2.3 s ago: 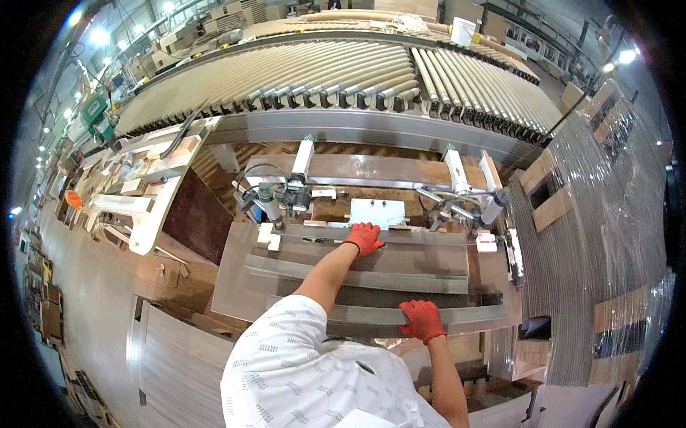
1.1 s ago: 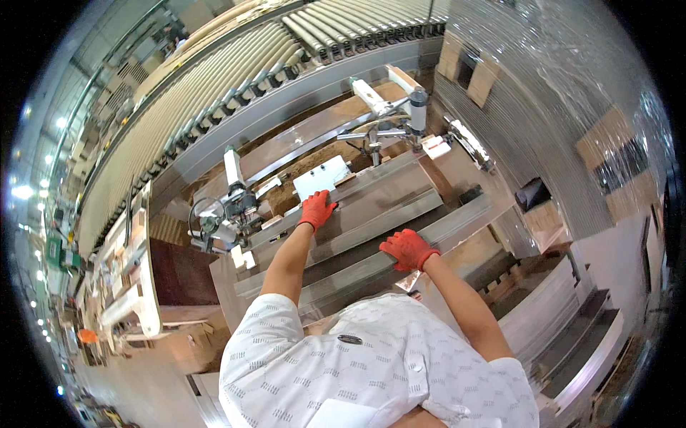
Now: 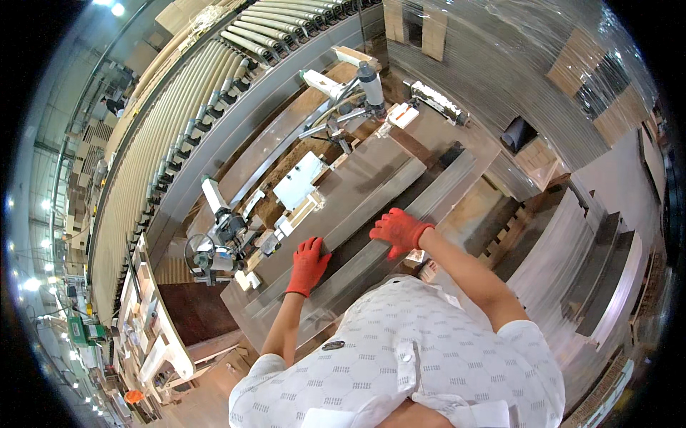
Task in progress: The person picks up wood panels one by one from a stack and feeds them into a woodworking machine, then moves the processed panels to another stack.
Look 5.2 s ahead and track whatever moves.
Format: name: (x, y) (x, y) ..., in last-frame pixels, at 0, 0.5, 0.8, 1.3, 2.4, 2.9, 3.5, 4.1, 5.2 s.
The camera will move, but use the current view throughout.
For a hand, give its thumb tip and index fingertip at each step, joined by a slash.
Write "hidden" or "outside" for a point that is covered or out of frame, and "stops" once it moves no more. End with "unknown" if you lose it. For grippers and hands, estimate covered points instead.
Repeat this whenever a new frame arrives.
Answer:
long grey wood panel: (367, 257) (367, 257) (367, 257) (364, 260) (317, 193) (318, 194) (321, 189) (322, 189) (311, 199)
left hand: (329, 255)/(321, 237) (308, 273)/(302, 253) (313, 271)/(302, 252) (369, 271)/(357, 252) (309, 212)/(299, 203) (310, 211)/(300, 202) (320, 201)/(300, 198) (321, 202)/(298, 198) (338, 248)/(314, 223)
right hand: (388, 253)/(376, 236) (411, 187)/(393, 175) (409, 187)/(394, 174) (403, 197)/(393, 173) (391, 228)/(388, 212) (396, 226)/(393, 211) (396, 251)/(382, 234) stops

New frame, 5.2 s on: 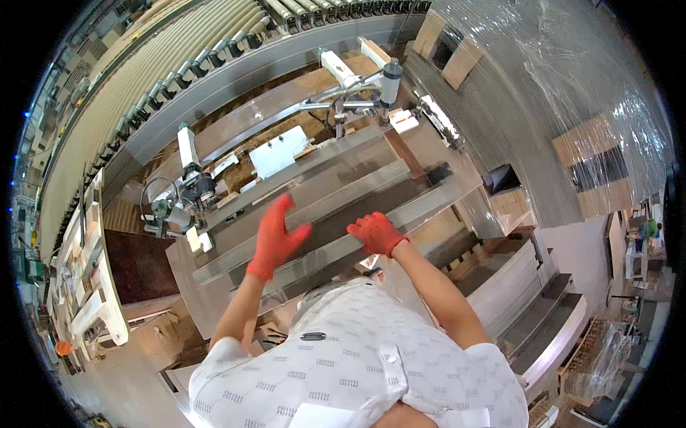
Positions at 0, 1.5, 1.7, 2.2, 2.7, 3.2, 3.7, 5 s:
long grey wood panel: (295, 174) (296, 170) (301, 164) (312, 197) (308, 214) stops
long grey wood panel: (341, 248) (341, 248) (341, 248) (341, 248) (337, 249) (298, 188) (292, 174) (287, 177)
left hand: (308, 232)/(290, 200) (291, 182)/(282, 171) (293, 181)/(286, 167) (297, 219)/(289, 200) (319, 254)/(309, 226) (288, 208)/(277, 190) (282, 187)/(274, 173) (305, 179)/(282, 168)
right hand: (365, 246)/(353, 231) (359, 254)/(349, 232) (358, 255)/(349, 232) (355, 257)/(349, 233) (350, 260)/(346, 237) (345, 214)/(346, 196) (357, 230)/(359, 215) (361, 249)/(352, 234)

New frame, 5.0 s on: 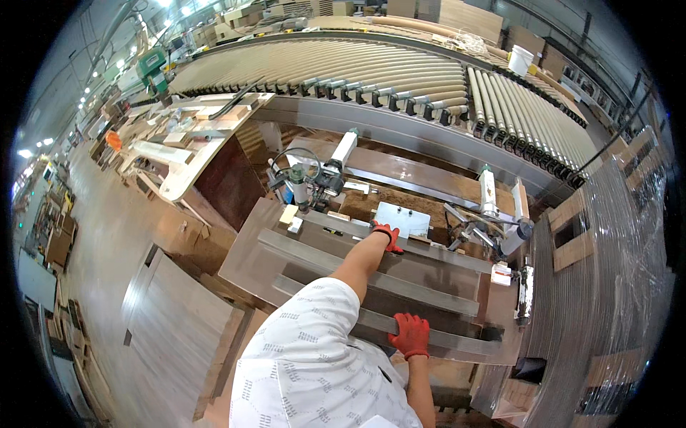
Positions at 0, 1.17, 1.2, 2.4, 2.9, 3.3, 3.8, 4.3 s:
long grey wood panel: (391, 240) (397, 240) (397, 240) (398, 241) (400, 247) (395, 276) (380, 277) (380, 277)
long grey wood panel: (381, 323) (381, 323) (381, 323) (381, 323) (381, 323) (381, 323) (379, 320) (403, 247)
left hand: (402, 253)/(394, 231) (406, 252)/(399, 231) (406, 252)/(398, 230) (395, 248)/(397, 234) (396, 255)/(400, 241) (370, 278)/(379, 260) (369, 310)/(385, 282) (385, 254)/(390, 236)
right hand: (391, 334)/(397, 319) (393, 333)/(399, 317) (393, 332)/(399, 316) (388, 334)/(396, 317) (388, 334)/(396, 316) (385, 338)/(394, 316) (382, 334)/(392, 315) (406, 310)/(421, 295)

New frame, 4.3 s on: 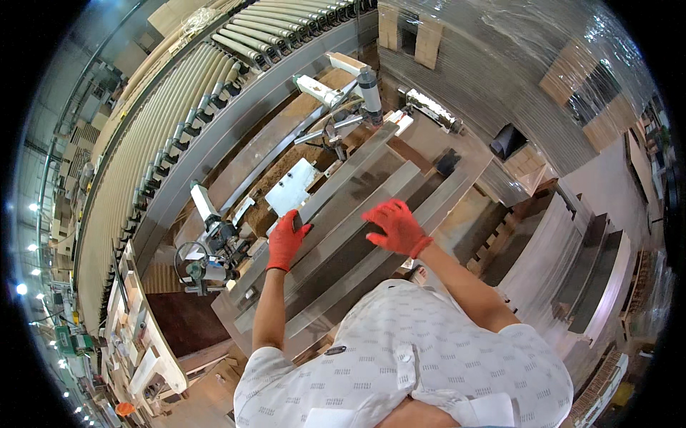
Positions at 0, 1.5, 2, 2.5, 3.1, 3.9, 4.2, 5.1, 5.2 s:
left hand: (310, 226)/(296, 212) (313, 211)/(297, 208) (316, 207)/(294, 206) (317, 208)/(295, 205) (317, 204)/(296, 202) (316, 204)/(297, 201) (319, 205)/(301, 201) stops
right hand: (371, 238)/(365, 217) (387, 265)/(376, 245) (386, 263)/(374, 243) (387, 265)/(376, 245) (385, 261)/(375, 241) (381, 258)/(372, 237) (386, 260)/(377, 240) (387, 270)/(375, 252) (387, 272)/(375, 253)

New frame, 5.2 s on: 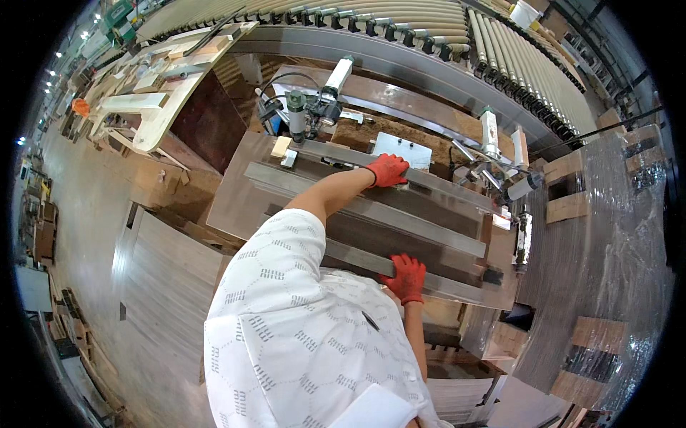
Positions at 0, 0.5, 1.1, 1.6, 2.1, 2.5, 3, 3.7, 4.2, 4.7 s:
long grey wood panel: (393, 172) (375, 198) (388, 209) stops
long grey wood panel: (370, 261) (370, 261) (367, 260) (400, 183) (391, 172) stops
left hand: (405, 183)/(402, 170) (399, 213)/(402, 195) (391, 235)/(404, 202) (392, 195)/(394, 177) (379, 176)/(381, 163) (388, 180)/(389, 167) (397, 182)/(388, 163) (397, 183)/(389, 164) (403, 184)/(394, 165) (408, 184)/(400, 163)
right hand: (381, 277)/(393, 258) (382, 279)/(393, 257) (388, 276)/(397, 254) (409, 244)/(425, 231) (382, 274)/(401, 256) (381, 278)/(398, 260) (380, 274)/(396, 254) (379, 276)/(396, 257) (382, 273)/(398, 255) (386, 272)/(402, 255)

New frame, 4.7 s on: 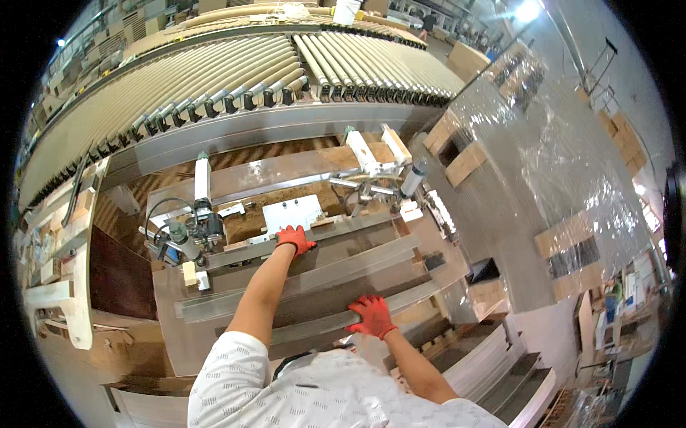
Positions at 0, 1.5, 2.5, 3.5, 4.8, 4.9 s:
long grey wood panel: (298, 238) (304, 238) (318, 273) hidden hidden hidden
left hand: (316, 245)/(297, 230) (305, 248)/(297, 235) (300, 304)/(298, 275) (166, 313)/(171, 301) (180, 306)/(188, 300) (179, 305)/(187, 300)
right hand: (348, 330)/(351, 308) (344, 333)/(348, 312) (359, 315)/(364, 286) (427, 240)/(412, 239) (416, 232)/(405, 228) (420, 233)/(408, 229)

